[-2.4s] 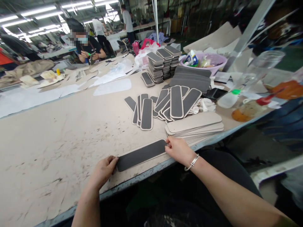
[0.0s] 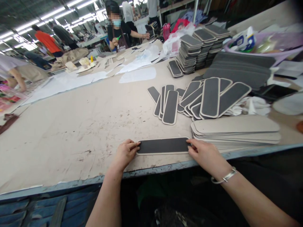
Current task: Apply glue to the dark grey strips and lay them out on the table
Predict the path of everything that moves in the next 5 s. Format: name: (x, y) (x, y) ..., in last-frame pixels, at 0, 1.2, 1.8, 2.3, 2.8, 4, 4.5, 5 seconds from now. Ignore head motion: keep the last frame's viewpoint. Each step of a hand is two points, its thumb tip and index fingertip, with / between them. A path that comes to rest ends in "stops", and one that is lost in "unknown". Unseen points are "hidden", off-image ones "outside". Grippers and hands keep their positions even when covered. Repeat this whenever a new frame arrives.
dark grey strip with beige backing: (163, 146) (157, 145) (161, 145) (156, 143) (157, 143) (173, 103) stops
beige backing strip: (235, 125) (235, 125) (235, 125) (235, 125) (235, 125) (235, 125) (233, 123) (205, 128)
left hand: (139, 147)/(141, 144) (139, 147)/(139, 144) (166, 155)/(163, 138) (144, 151)/(143, 138) (145, 150)/(143, 137) (201, 119)/(194, 111) (209, 135)/(208, 121) (182, 126)/(179, 126)
right hand: (191, 147)/(187, 142) (171, 160)/(175, 139) (171, 159)/(175, 138) (164, 162)/(169, 138) (173, 164)/(175, 140) unknown

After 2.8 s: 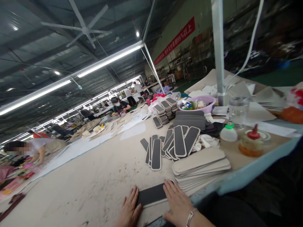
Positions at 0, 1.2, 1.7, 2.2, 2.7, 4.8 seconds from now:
dark grey strip with beige backing: (152, 194) (156, 151) stops
beige backing strip: (199, 160) (199, 160) (199, 158) (172, 169) (148, 207) (149, 205)
left hand: (139, 205)/(138, 190) (173, 161)/(169, 155) (183, 173)/(181, 161) (156, 171)/(156, 171) (125, 214)/(123, 209) unknown

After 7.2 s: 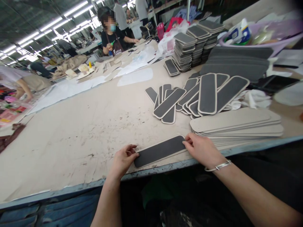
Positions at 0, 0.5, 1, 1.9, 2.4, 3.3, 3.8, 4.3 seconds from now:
left hand: (138, 154)/(137, 148) (135, 152)/(135, 151) (135, 151)/(135, 151) (131, 152)/(130, 150) (135, 156)/(134, 152) (135, 155)/(134, 152) (135, 155)/(133, 152) (144, 151)/(140, 141)
right hand: (185, 141)/(187, 142) (186, 142)/(187, 142) (185, 142)/(187, 141) (186, 143)/(187, 142) (186, 143)/(186, 142) (178, 145)/(176, 137) (161, 167)/(163, 144) (169, 160)/(174, 139)

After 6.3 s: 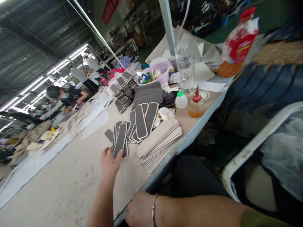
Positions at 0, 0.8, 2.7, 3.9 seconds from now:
beige backing strip: (154, 138) (135, 159) (117, 198) hidden
left hand: (128, 149)/(122, 145) (111, 178)/(116, 170) unknown
right hand: (133, 226)/(138, 226) (126, 219)/(126, 215) (127, 202)/(126, 186) (108, 200)/(106, 203)

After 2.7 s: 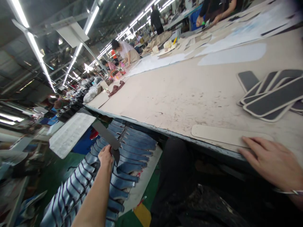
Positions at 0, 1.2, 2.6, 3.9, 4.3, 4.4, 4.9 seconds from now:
beige backing strip: (230, 136) hidden (254, 140) stops
dark grey strip: (105, 133) (293, 101) (294, 161) (265, 132) (262, 123) (256, 122) (234, 122)
dark grey strip: (116, 154) hidden (171, 116) stops
left hand: (109, 143)/(110, 144) (276, 108)/(284, 106) (166, 119)/(163, 119) (223, 138)/(214, 135) (214, 130)/(206, 127) (211, 127)/(205, 124) (206, 119)/(202, 115)
right hand: (242, 150)/(244, 138) outside outside outside outside outside outside/(294, 124)

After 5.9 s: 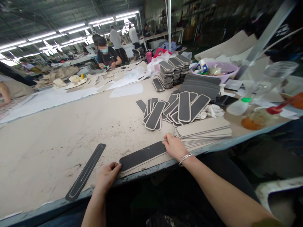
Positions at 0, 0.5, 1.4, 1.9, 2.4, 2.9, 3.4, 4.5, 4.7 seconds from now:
left hand: (121, 164)/(119, 171) (121, 165)/(119, 172) (121, 165)/(119, 172) (121, 165)/(119, 171) (122, 164)/(119, 172) (122, 164)/(120, 171) (142, 161)/(138, 149) (129, 169)/(127, 154) (128, 166)/(127, 154)
right hand: (164, 142)/(164, 139) (163, 142)/(165, 141) (163, 142)/(165, 141) (164, 143)/(164, 141) (164, 142)/(164, 137) (142, 171)/(144, 151) (152, 163)/(152, 146) (150, 166)/(153, 147) (155, 161)/(159, 143)

